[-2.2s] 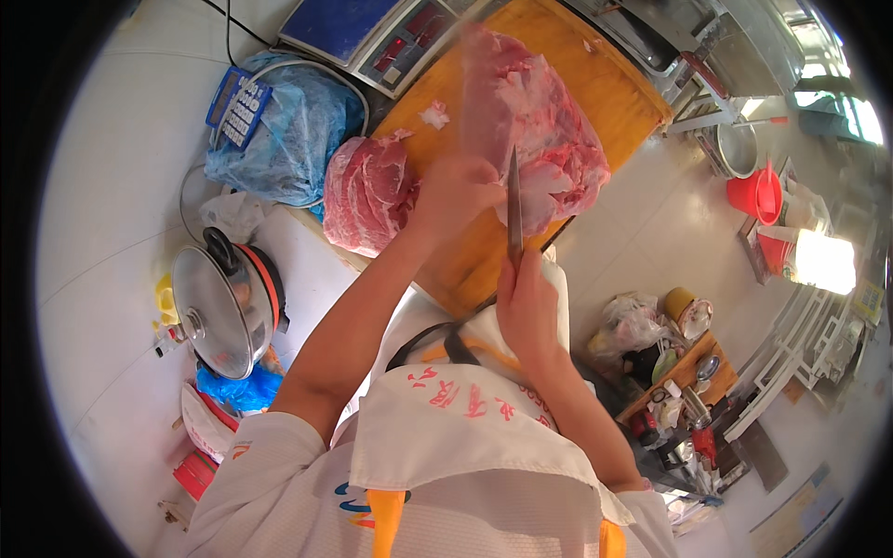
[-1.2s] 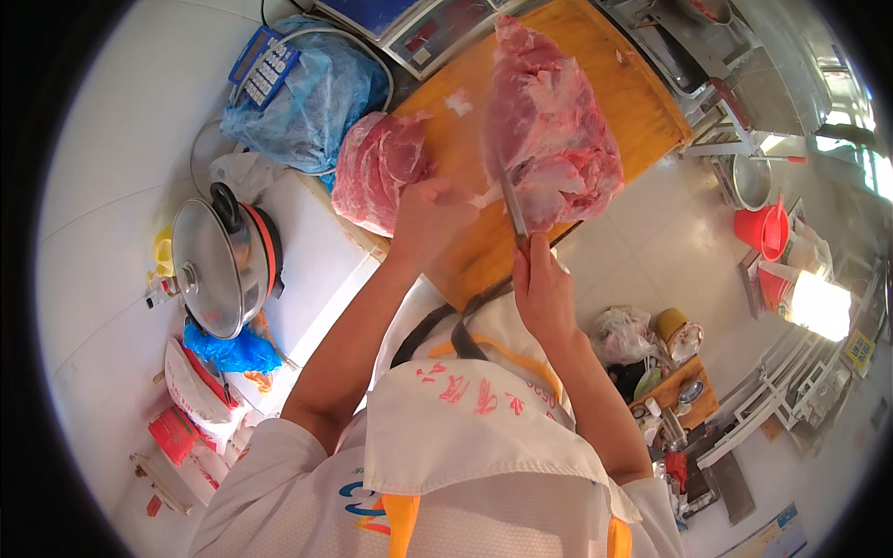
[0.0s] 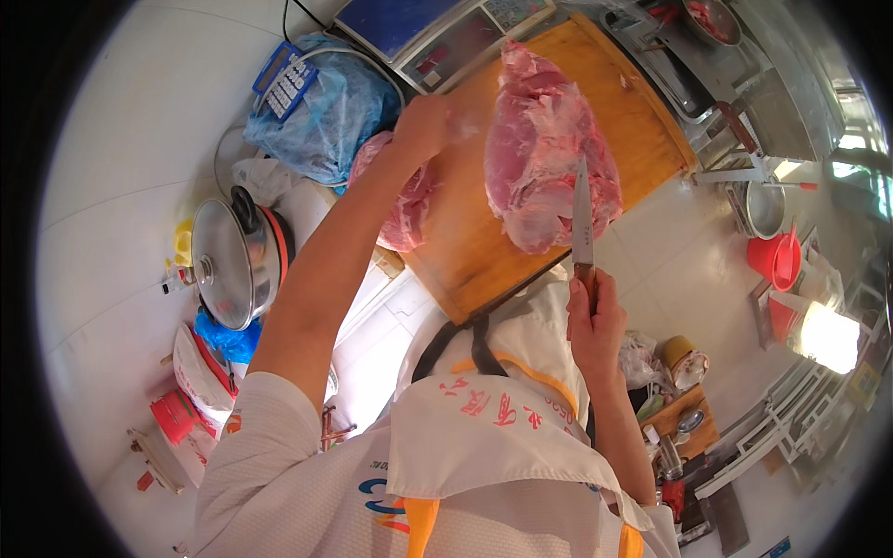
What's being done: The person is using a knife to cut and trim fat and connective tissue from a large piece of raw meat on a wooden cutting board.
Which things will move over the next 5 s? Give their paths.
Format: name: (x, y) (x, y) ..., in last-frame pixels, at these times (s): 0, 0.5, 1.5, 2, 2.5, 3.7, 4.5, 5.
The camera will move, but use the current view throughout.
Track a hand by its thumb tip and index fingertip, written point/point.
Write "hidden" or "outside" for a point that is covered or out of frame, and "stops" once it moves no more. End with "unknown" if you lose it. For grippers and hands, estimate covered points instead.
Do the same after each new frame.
knife with wooden handle: (582, 232) (596, 223) (610, 169) (616, 212) (627, 207) (620, 185) (672, 202) (667, 178)
left hand: (450, 129)/(450, 121) (462, 110)/(469, 107) (577, 246)/(583, 213) (576, 244)/(577, 223) (573, 246)/(573, 230) (596, 235)/(596, 218) (593, 240)/(589, 232) (591, 187)/(584, 195)
right hand: (574, 285)/(580, 277) (586, 278)/(590, 272) (646, 211)/(645, 197) (663, 223)/(662, 210) (669, 216)/(664, 200) (666, 193)/(668, 181) (714, 205)/(713, 196) (710, 201)/(706, 194)

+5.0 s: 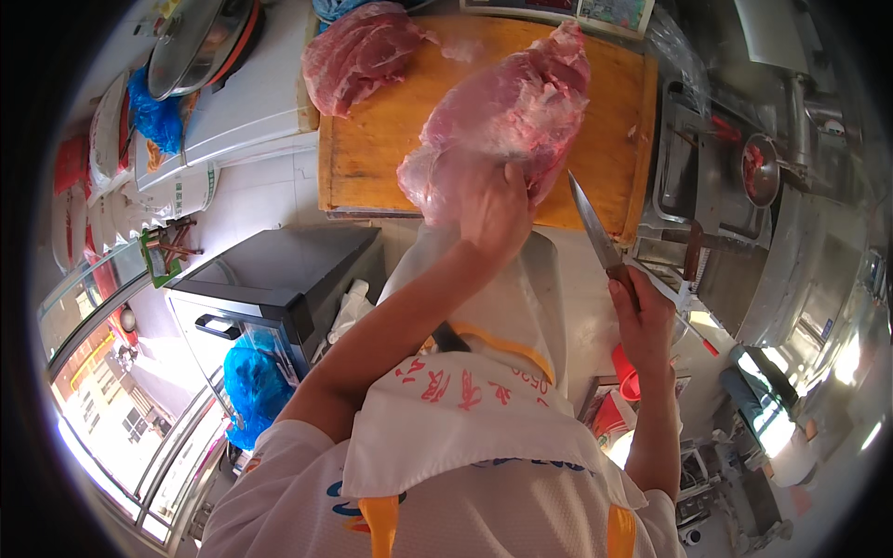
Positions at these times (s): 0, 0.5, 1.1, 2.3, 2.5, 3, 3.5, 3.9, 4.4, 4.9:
knife with wooden handle: (596, 233) (543, 209) (546, 253) (575, 271) (560, 224) (521, 218) (517, 225) (523, 241) (522, 252) (521, 267)
left hand: (527, 185)/(514, 186) (515, 198)/(510, 200) (499, 213)/(500, 216) (474, 247)/(488, 237) (483, 242)/(498, 224) (487, 230)/(501, 218) (480, 231)/(494, 218) (481, 232)/(486, 221) (475, 233)/(476, 229) (468, 235)/(467, 232)
right hand: (617, 283)/(618, 274) (570, 264)/(574, 258) (570, 296)/(576, 290) (594, 298)/(602, 287) (590, 272)/(597, 263) (552, 260)/(557, 250) (548, 271)/(556, 262) (555, 292)/(565, 284) (545, 295)/(553, 290) (539, 312)/(549, 309)

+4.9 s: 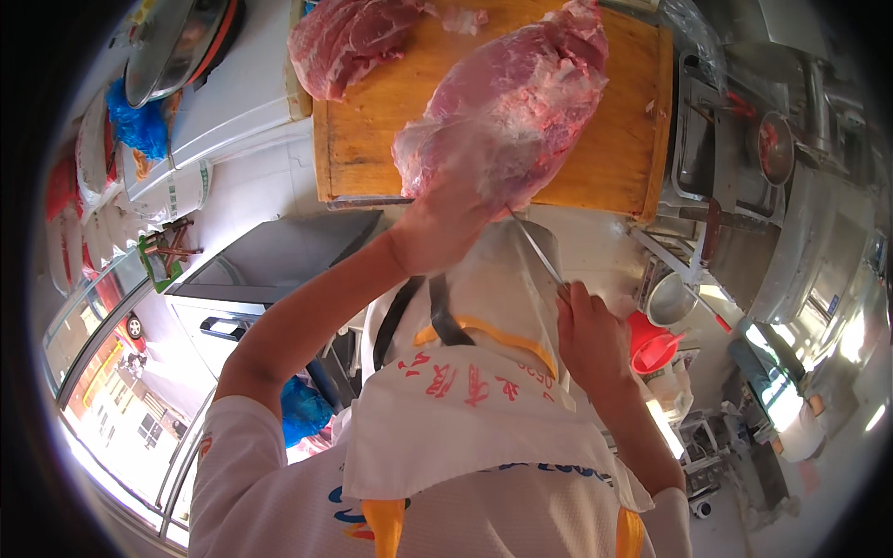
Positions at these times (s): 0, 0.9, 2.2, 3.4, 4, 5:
knife with wooden handle: (540, 252) (525, 276) (539, 248) (505, 282) (494, 246) (592, 149)
left hand: (483, 221)/(482, 219) (460, 227)/(459, 227) (473, 212)/(500, 201) (463, 220)/(478, 215) (443, 213)/(448, 217) (442, 203)/(433, 161)
right hand: (560, 300)/(570, 295) (534, 322)/(543, 313) (541, 305)/(551, 296) (507, 330)/(519, 327) (495, 301)/(510, 295) (540, 184)/(566, 196)

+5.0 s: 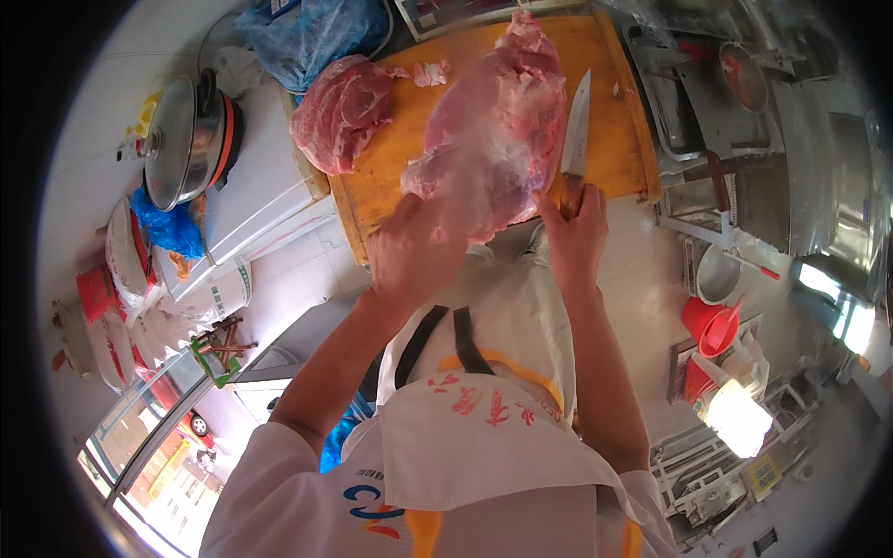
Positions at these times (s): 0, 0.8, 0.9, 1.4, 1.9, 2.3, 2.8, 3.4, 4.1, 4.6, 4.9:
knife with wooden handle: (575, 146) (564, 90) (559, 108) (507, 200) (503, 203) (499, 199) (509, 211) (506, 185) (487, 174) (493, 173) (502, 174)
left hand: (462, 237)/(443, 203) (451, 171)/(442, 156) (444, 195)/(435, 175) (448, 190)/(434, 175) (437, 195)/(426, 179) (429, 195)/(418, 181) (419, 202)/(410, 188) (441, 191)/(440, 177) (457, 199)/(442, 183) (456, 205)/(440, 190) (456, 207)/(441, 192)
right hand: (542, 194)/(569, 197) (527, 140)/(549, 131) (540, 169)/(564, 163) (538, 240)/(549, 229) (537, 251)/(541, 228) (532, 246)/(537, 217) (547, 257)/(553, 239) (545, 223)/(546, 194) (537, 192)/(517, 159) (543, 188)/(521, 157) (555, 192)/(531, 162)

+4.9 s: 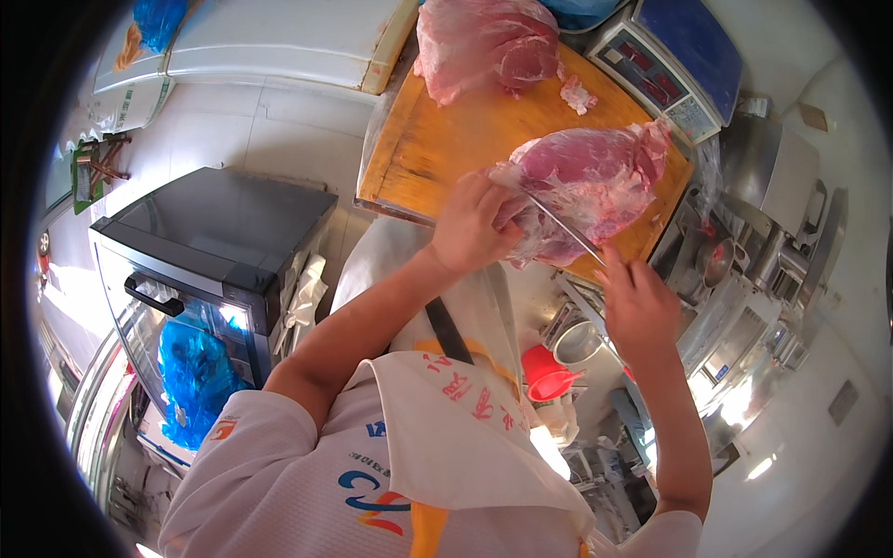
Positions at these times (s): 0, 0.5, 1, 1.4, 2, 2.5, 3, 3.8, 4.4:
knife with wooden handle: (573, 233) (629, 255) (590, 252) (587, 252) (549, 256) (557, 257) (562, 254) (567, 250) (569, 258)
left hand: (505, 216)/(509, 198) (523, 204)/(532, 163) (552, 154)/(595, 128) (579, 175)/(619, 167) (594, 165)/(628, 165) (589, 185)/(602, 180) (593, 189)/(600, 178) (595, 187)/(607, 175) (597, 196)/(598, 180)
right hand: (602, 279)/(608, 250) (628, 305)/(635, 291) (568, 296)/(568, 283) (556, 284)/(552, 274) (508, 279)/(506, 271) (518, 280)/(515, 271) (524, 279)/(522, 269) (529, 274)/(531, 265) (535, 283)/(535, 272)

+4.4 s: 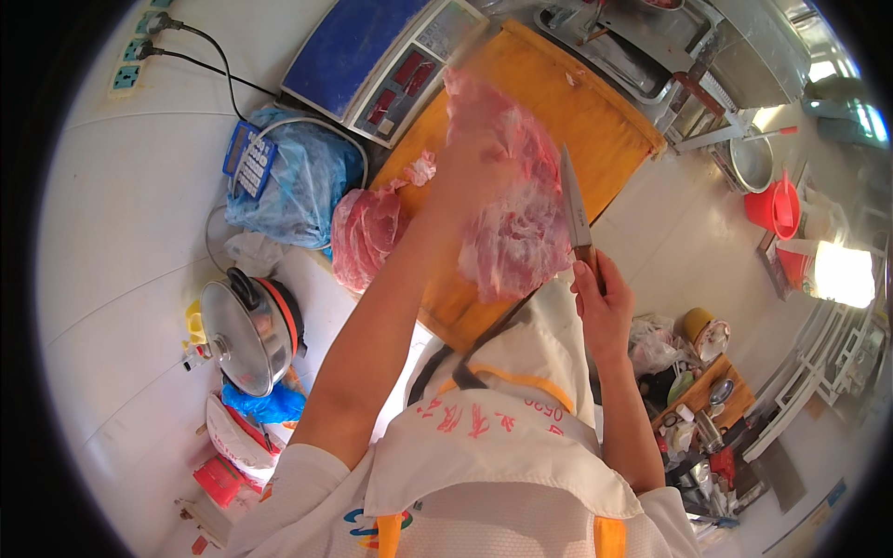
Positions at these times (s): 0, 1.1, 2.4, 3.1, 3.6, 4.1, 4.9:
knife with wooden handle: (576, 213) (570, 149) (522, 162) (528, 186) (540, 190) (556, 207) (555, 199)
left hand: (514, 170)/(501, 164) (502, 146)/(486, 145) (506, 144)/(490, 154) (500, 161)/(490, 176) (492, 177)/(485, 187) (484, 195)/(481, 204) (485, 213)/(483, 222)
right hand: (580, 264)/(578, 253) (603, 189)/(605, 200) (550, 205)/(550, 201) (560, 220)/(561, 212) (583, 220)/(578, 209) (604, 232)/(599, 215) (605, 222)/(603, 216)

